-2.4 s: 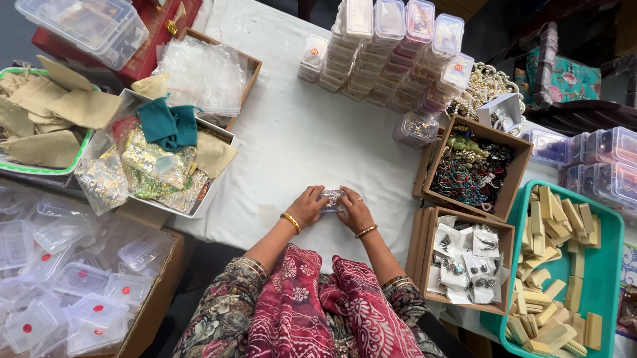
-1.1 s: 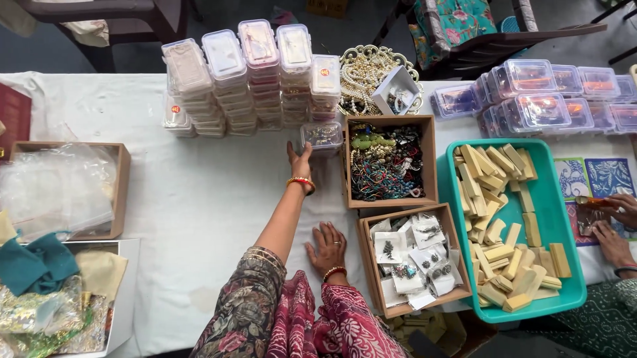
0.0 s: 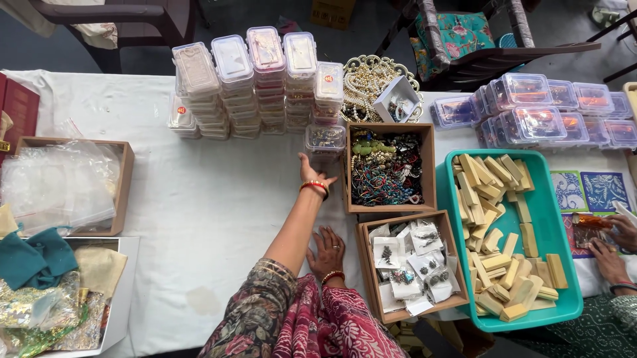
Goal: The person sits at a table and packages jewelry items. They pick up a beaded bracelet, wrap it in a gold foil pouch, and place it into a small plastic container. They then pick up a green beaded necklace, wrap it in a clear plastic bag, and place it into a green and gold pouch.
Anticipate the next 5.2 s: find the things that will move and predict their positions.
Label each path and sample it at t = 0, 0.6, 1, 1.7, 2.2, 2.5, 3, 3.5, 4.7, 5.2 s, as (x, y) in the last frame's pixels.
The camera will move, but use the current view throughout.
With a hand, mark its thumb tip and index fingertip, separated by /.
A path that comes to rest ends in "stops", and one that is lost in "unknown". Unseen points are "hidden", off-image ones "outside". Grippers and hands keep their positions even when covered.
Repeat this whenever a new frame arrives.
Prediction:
gold and silver foil pouch: (38, 303) (38, 303) (38, 303) (38, 303) (38, 303) (38, 303) (38, 303) (38, 303) (38, 303) (20, 317)
left hand: (298, 152)/(309, 162) (300, 237)/(309, 239) (208, 271)/(204, 261) (87, 298)/(68, 292) outside outside outside outside (95, 313)/(69, 304) (76, 308)/(64, 309)

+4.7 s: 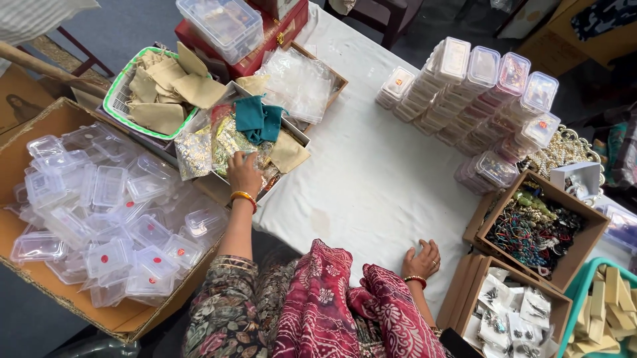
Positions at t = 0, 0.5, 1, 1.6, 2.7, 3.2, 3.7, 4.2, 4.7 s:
gold and silver foil pouch: (233, 144) (230, 140) (249, 134) (356, 190) stops
dark beaded necklace: hidden hidden hidden hidden (542, 231) (600, 240) (521, 233) (413, 213) (403, 230)
left hand: (262, 170)/(255, 153) (258, 158)/(252, 154) (244, 134)/(244, 136) (330, 186)/(326, 179) (330, 186)/(318, 169) (350, 193)/(348, 181) (447, 237)/(458, 201) (380, 180)/(392, 184) (406, 198)/(413, 206)
right hand: (412, 248)/(421, 240) (412, 247)/(421, 239) (410, 247)/(420, 239) (409, 259)/(415, 250) (552, 232)/(556, 233) (628, 238)/(630, 231) (612, 243)/(606, 231) (452, 245)/(451, 237) (417, 246)/(417, 241)

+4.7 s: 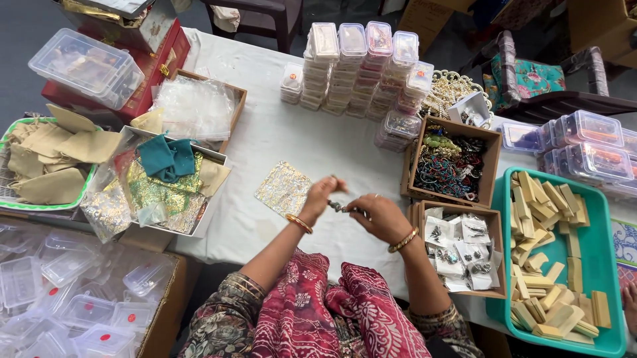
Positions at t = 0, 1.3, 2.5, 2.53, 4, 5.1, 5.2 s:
dark beaded necklace: (338, 207) (334, 195) (341, 213) stops
left hand: (333, 177)/(343, 183) (321, 181)/(343, 187) (336, 208)/(336, 196) (335, 207)/(336, 196) (320, 213)/(328, 200) (329, 203)/(336, 195) (334, 215)/(334, 198)
right hand: (351, 215)/(350, 211) (337, 217)/(336, 211) (361, 199)/(338, 189) (360, 199)/(337, 189) (357, 197)/(340, 184) (352, 199)/(336, 187) (351, 199)/(336, 186)

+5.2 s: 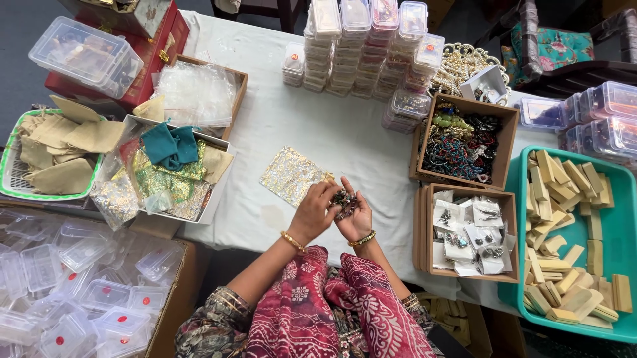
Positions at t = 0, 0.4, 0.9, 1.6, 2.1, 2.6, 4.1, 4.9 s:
left hand: (338, 208)/(338, 190) (341, 214)/(334, 204) (332, 202)/(334, 197) (329, 221)/(344, 201) (331, 207)/(338, 202) (343, 209)/(339, 203) (335, 217)/(337, 207) (339, 212)/(341, 195)

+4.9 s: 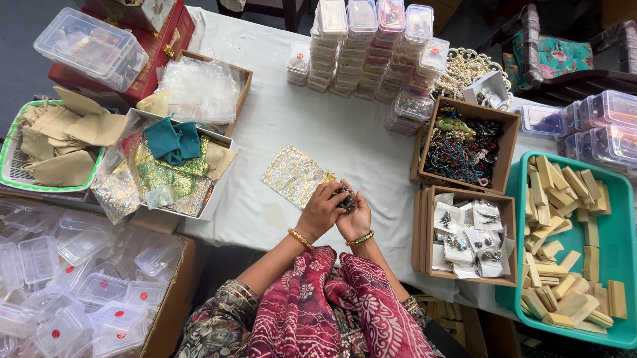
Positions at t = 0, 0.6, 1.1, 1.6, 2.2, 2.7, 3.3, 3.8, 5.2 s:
gold and silver foil pouch: (297, 176) (296, 173) (295, 170) (304, 171) (311, 171) (311, 169) (309, 178) stops
dark beaded necklace: (345, 200) (346, 208) (343, 214) (331, 204) (325, 195) (319, 182) (312, 180) (308, 174) (301, 167)
left hand: (342, 210)/(346, 193) (313, 198)/(314, 190) (313, 192)/(313, 189) (316, 192)/(314, 191) (318, 190)/(318, 186) (318, 192)/(319, 181) (308, 221)/(309, 198) (300, 225)/(299, 203) (307, 197)/(285, 186)
right hand: (360, 191)/(344, 180) (356, 200)/(347, 191) (355, 204)/(341, 198) (342, 194)/(329, 189) (340, 191)/(333, 188) (327, 213)/(319, 200) (316, 213)/(314, 199) (306, 209)/(306, 188) (334, 184)/(340, 173)

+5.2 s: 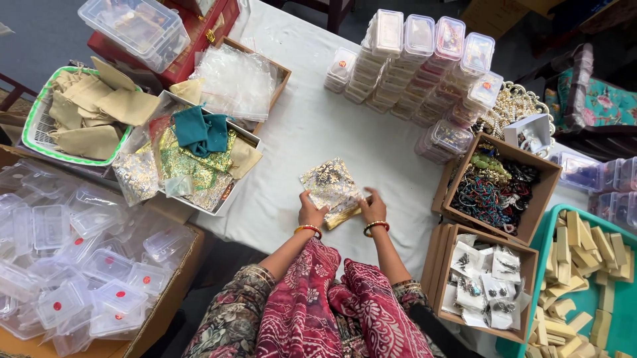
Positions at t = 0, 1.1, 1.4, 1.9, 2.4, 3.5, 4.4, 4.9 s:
gold and silver foil pouch: (332, 192) (330, 186) (329, 201) (332, 200) (351, 207) (347, 206) (359, 209) (360, 208)
left hand: (328, 207)/(308, 192) (308, 181)/(309, 183) (309, 207)/(307, 209) (329, 201)/(324, 186) (343, 204)/(340, 202) (334, 195)/(338, 177) (328, 199)/(329, 191) (332, 199)/(329, 200)
right hand: (358, 199)/(365, 188) (357, 184)/(356, 186) (354, 208)/(353, 212) (332, 214)/(340, 194) (354, 201)/(351, 201) (360, 206)/(374, 189) (383, 219)/(399, 208) (378, 221)/(393, 210)

